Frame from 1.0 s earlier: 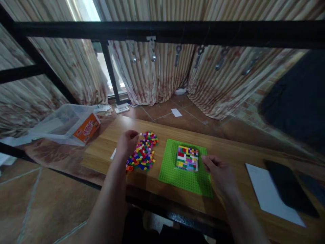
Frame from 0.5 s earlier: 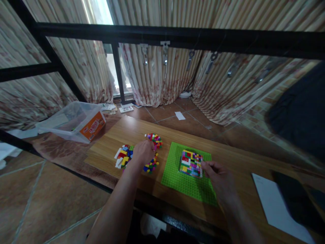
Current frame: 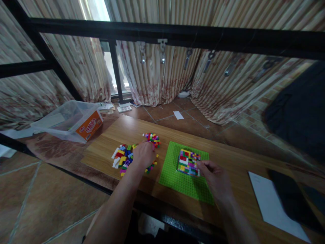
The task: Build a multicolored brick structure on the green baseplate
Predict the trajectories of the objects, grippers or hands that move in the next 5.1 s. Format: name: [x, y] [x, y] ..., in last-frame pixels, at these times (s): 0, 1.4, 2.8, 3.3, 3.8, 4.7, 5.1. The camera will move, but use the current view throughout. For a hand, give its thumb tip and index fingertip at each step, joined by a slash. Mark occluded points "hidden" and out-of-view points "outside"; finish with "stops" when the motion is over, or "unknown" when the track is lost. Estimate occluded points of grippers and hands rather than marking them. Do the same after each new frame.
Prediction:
left hand: [152, 151]/[153, 152] [193, 167]/[193, 168] [181, 158]/[183, 157] [181, 159]/[183, 157] [175, 153]/[178, 152] [156, 155]/[158, 159] [179, 159]/[181, 158]
right hand: [197, 162]/[196, 168] [195, 168]/[192, 166] [198, 165]/[199, 170] [196, 164]/[200, 170] [205, 159]/[204, 169] [205, 159]/[206, 166] [201, 162]/[199, 162]

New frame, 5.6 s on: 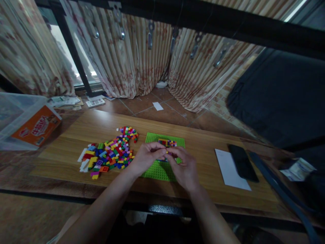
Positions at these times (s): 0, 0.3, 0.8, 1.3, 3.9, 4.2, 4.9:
left hand: [169, 151]/[167, 152] [166, 149]/[165, 153] [161, 148]/[162, 150] [161, 149]/[162, 150] unknown
right hand: [166, 154]/[163, 153] [175, 151]/[170, 151] [176, 152]/[172, 154] [176, 153]/[172, 154] [138, 160]/[132, 161] [163, 158]/[157, 156] [174, 155]/[172, 155]

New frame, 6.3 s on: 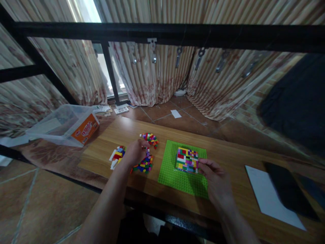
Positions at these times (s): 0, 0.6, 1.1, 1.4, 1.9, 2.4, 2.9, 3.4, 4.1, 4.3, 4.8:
small purple brick: hidden hidden [171, 153] [190, 163] [190, 162] [190, 163] hidden hidden hidden hidden hidden
left hand: [143, 150]/[148, 148] [148, 154]/[152, 155] [172, 158]/[173, 158] [191, 162]/[189, 164] [189, 157]/[187, 164] [189, 167]/[193, 167] [190, 168]/[193, 168] [191, 168]/[195, 169] [190, 169]/[194, 172] [190, 169]/[194, 172] [162, 146]/[164, 149]
right hand: [198, 162]/[200, 161] [196, 162]/[198, 162] [204, 159]/[205, 158] [191, 165]/[190, 162] [194, 164]/[190, 164] [193, 162]/[190, 163] [197, 161]/[197, 159] [194, 162]/[195, 161] [192, 161]/[194, 160] [192, 161]/[194, 159] [194, 159]/[194, 158]

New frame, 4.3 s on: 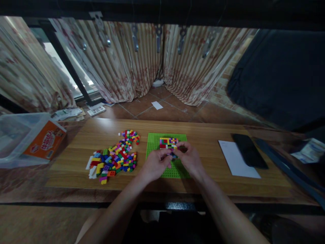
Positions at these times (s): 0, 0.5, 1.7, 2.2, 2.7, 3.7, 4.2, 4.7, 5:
small pale pink brick: hidden hidden [167, 153] [167, 150] [159, 148] [158, 147] [166, 150] stops
left hand: [172, 157]/[176, 159] [142, 142]/[145, 144] [168, 155]/[166, 150] [165, 155]/[167, 153] [158, 149]/[161, 150] [158, 150]/[161, 150] [163, 152]/[166, 152] [167, 152]/[171, 151] [167, 152]/[169, 149]
right hand: [174, 149]/[176, 147] [174, 147]/[176, 146] [167, 152]/[166, 155] [175, 149]/[175, 149] [171, 152]/[170, 154] [173, 151]/[172, 152] [175, 149]/[172, 150] [177, 147]/[174, 149] [177, 148]/[174, 147]

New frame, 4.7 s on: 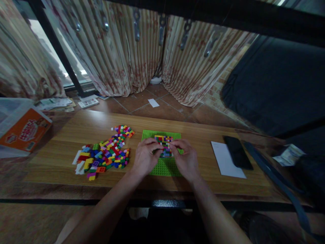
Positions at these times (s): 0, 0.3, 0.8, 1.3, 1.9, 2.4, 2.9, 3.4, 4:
left hand: [161, 149]/[165, 149] [161, 150]/[163, 147] [159, 150]/[160, 144] [159, 150]/[161, 146] [115, 143]/[119, 138] [136, 141]/[139, 142] [157, 150]/[161, 150] [159, 150]/[162, 148] [156, 146]/[158, 143]
right hand: [171, 145]/[169, 147] [171, 146]/[169, 145] [166, 146]/[171, 140] stops

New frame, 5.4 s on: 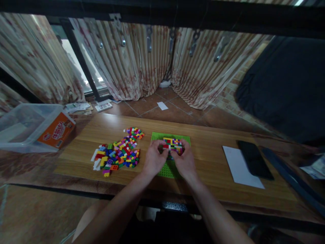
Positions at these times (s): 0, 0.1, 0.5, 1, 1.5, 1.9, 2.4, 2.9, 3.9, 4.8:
small orange brick: hidden hidden hidden hidden hidden [165, 150] [168, 150] [175, 147] [167, 151] [168, 148]
left hand: [165, 149]/[166, 145] [165, 149]/[167, 145] [150, 142]/[155, 142] [135, 154]/[137, 155] [135, 151]/[138, 153] [163, 153]/[164, 154] [170, 154]/[168, 154] [168, 148]/[166, 148] [159, 148]/[162, 147] [159, 151]/[159, 151]
right hand: [172, 150]/[179, 139] [172, 150]/[179, 139] [172, 149]/[179, 141] [171, 149]/[180, 141] [173, 150]/[182, 142] [168, 152]/[168, 148] [169, 153]/[168, 151] [176, 149]/[175, 144] [169, 152]/[166, 153] [168, 150]/[172, 147]

